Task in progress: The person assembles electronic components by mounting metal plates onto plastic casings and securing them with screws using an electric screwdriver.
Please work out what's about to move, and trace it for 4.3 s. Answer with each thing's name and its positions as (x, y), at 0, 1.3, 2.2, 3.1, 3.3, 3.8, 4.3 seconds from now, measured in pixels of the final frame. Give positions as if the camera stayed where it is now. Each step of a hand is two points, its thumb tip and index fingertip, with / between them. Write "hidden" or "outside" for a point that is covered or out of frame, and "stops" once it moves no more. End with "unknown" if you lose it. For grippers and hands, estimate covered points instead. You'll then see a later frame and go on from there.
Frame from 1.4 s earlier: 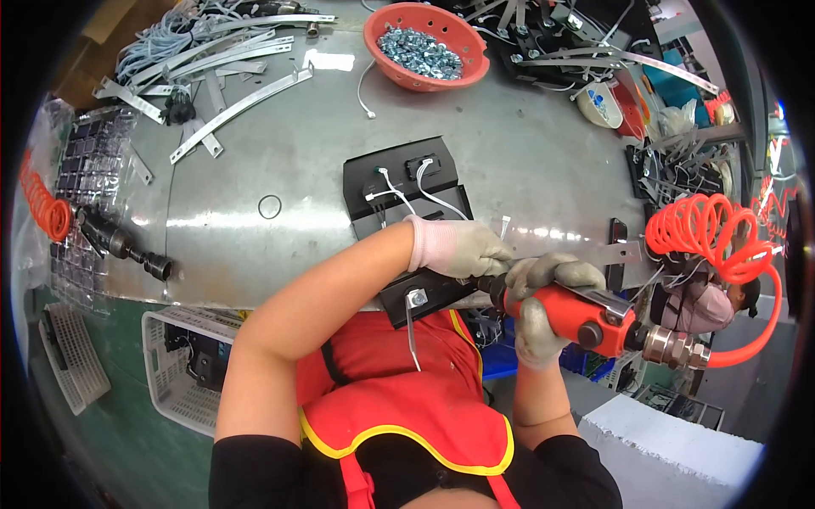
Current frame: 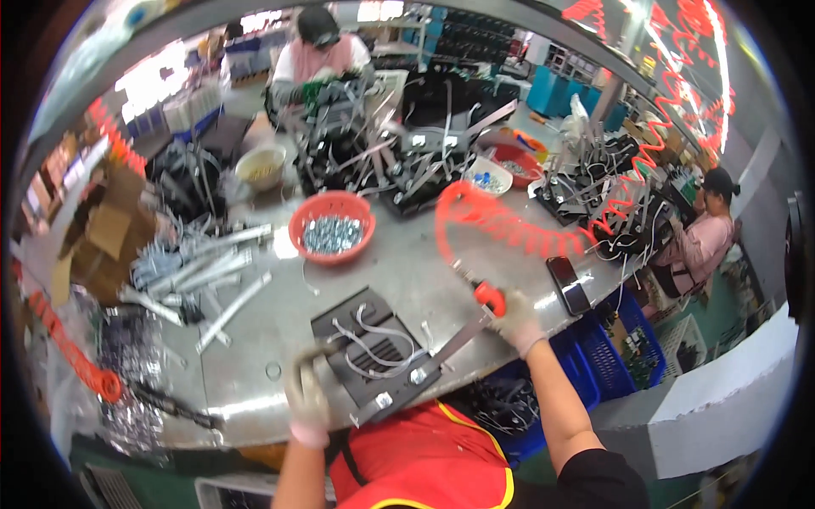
black casing panel with metal strip: (376, 352) (575, 382) hidden hidden hidden hidden hidden
left hand: (314, 367)/(329, 350) (434, 394)/(450, 370) (204, 459)/(182, 448) outside outside outside (296, 504)/outside
right hand: (485, 321)/(496, 294) (586, 378)/(588, 381) (549, 388)/(552, 386) (376, 436)/(363, 429) (337, 466)/(326, 458) (182, 443)/(172, 443) (206, 428)/(195, 437)

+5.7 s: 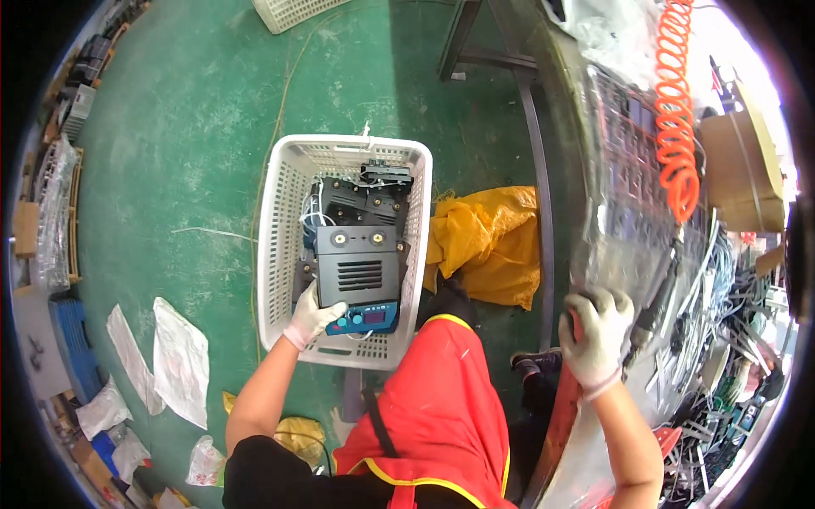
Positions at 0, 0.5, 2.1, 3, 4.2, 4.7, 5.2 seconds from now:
black pneumatic wrench: (655, 305) (655, 305) (655, 305) (655, 305) (642, 306) (613, 481) outside
black vented casing panel with wires: hidden (436, 420) (606, 426) (570, 484) (580, 505) stops
black vented casing panel with wires: (358, 277) hidden hidden (615, 435) stops
left hand: (344, 303)/(340, 279) (381, 470)/(387, 476) (547, 453)/(563, 439) (571, 481)/(565, 474) (629, 317)/(644, 266) (550, 493)/(594, 468) outside/(610, 507)
right hand: (573, 317)/(574, 300) (523, 423)/(490, 401) (596, 479)/(599, 472) outside (558, 486)/(573, 477) (582, 505)/(618, 459) outside/(544, 495)

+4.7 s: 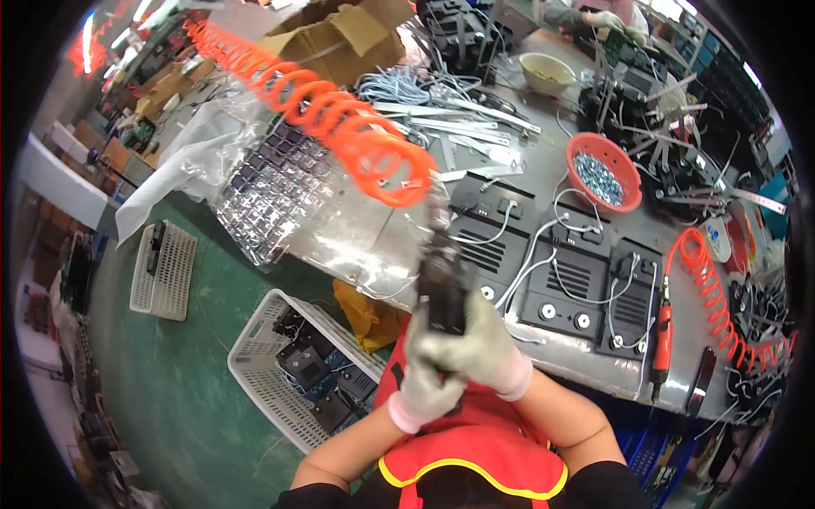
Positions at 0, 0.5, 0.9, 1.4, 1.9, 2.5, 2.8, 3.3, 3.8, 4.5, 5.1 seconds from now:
black pneumatic wrench: (443, 290) (429, 376) (582, 271) (525, 269) (527, 268) (524, 261) (523, 246) (462, 233) (458, 239) (452, 235) (631, 283)
left hand: (457, 362)/(413, 310) (414, 347)/(429, 314) (476, 244)/(492, 226) (464, 248)/(483, 252) (458, 244)/(483, 248) (459, 244)/(483, 248) (463, 248)/(488, 249) (472, 247)/(486, 228) (473, 250)/(483, 243) (475, 255)/(487, 239) (459, 247)/(471, 252)
right hand: (422, 345)/(434, 274) (417, 405)/(421, 372) (517, 274)/(533, 241) (487, 276)/(498, 247) (490, 276)/(499, 246) (487, 269)/(498, 235) (475, 247)/(489, 204) (437, 256)/(434, 220) (433, 257)/(429, 225) (425, 248)/(424, 222) (579, 268)/(604, 233)

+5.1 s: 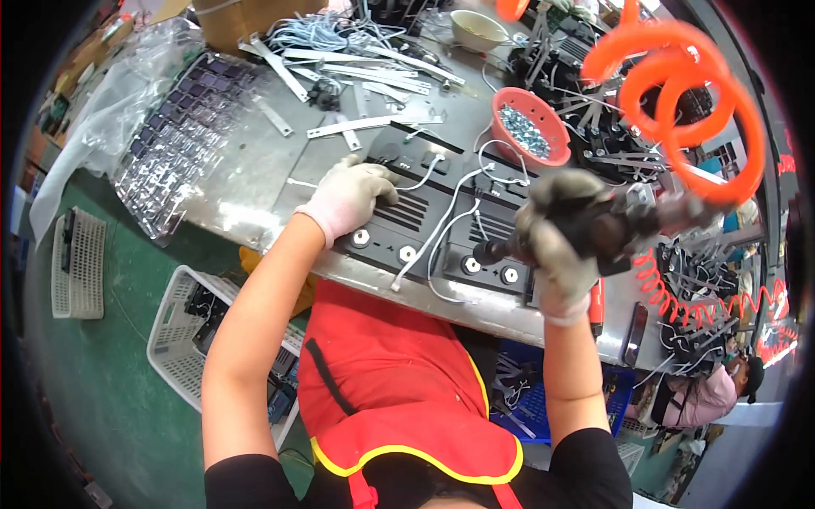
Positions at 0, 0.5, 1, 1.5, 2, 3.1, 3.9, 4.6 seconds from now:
black pneumatic wrench: (586, 233) (562, 243) (549, 257) (544, 249) (596, 281) (593, 281) (618, 294) (615, 307)
left hand: (376, 196)/(390, 202) (497, 238)/(515, 220) unknown
right hand: (521, 216)/(552, 178) (503, 250)/(521, 218) (496, 259)/(514, 224) (498, 250)/(515, 218) (555, 272)/(578, 246) (547, 273)/(571, 248) (589, 281)/(613, 257) (571, 293)/(594, 273)

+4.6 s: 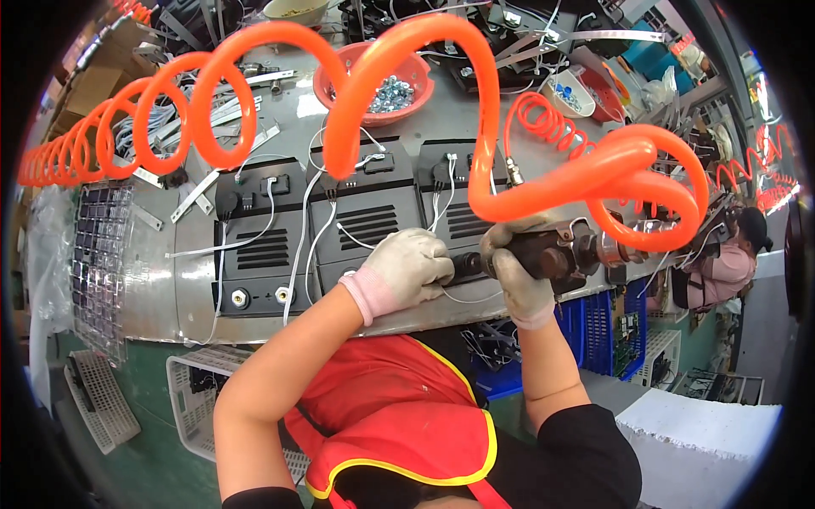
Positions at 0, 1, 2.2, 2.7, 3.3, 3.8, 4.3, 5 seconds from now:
black pneumatic wrench: (548, 255) (611, 242) (590, 249) (584, 241) (661, 201) (244, 318) (93, 260) (103, 244)
left hand: (439, 289)/(438, 278) (474, 245)/(476, 235) (497, 237)/(509, 225) (496, 235)/(507, 225) (489, 227)/(508, 216) (318, 342)/(238, 270) (109, 262)/(88, 258) (158, 268)/(145, 248)
right hand: (484, 256)/(502, 224) (550, 229)/(587, 193) (545, 241)/(553, 220) (535, 242)/(559, 211) (606, 198)/(626, 152) (307, 335)/(263, 262) (391, 282)/(375, 246) (363, 97)/(364, 78)

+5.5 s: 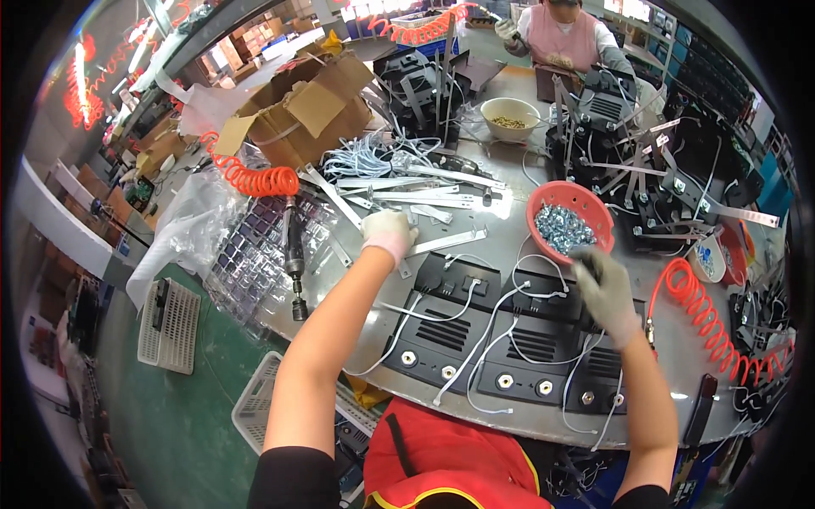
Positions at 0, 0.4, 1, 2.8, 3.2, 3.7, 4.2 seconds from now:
red pneumatic screwdriver: (646, 374) (646, 374) (646, 374) (639, 372) (651, 384) (686, 501) outside
flat metal strip: hidden hidden hidden (514, 458) (518, 455) (550, 448) hidden
left hand: (412, 232)/(403, 227) (408, 223)/(396, 225) (336, 250)/(336, 240) (522, 421)/(531, 400) (497, 428)/(503, 415) (522, 432)/(521, 415) (548, 459)/(552, 442)
right hand: (580, 268)/(578, 257) (614, 338)/(611, 327) (547, 398)/(543, 382) (634, 407)/(655, 380) (639, 413)/(654, 384) outside/(726, 462) (612, 503)/(656, 483)

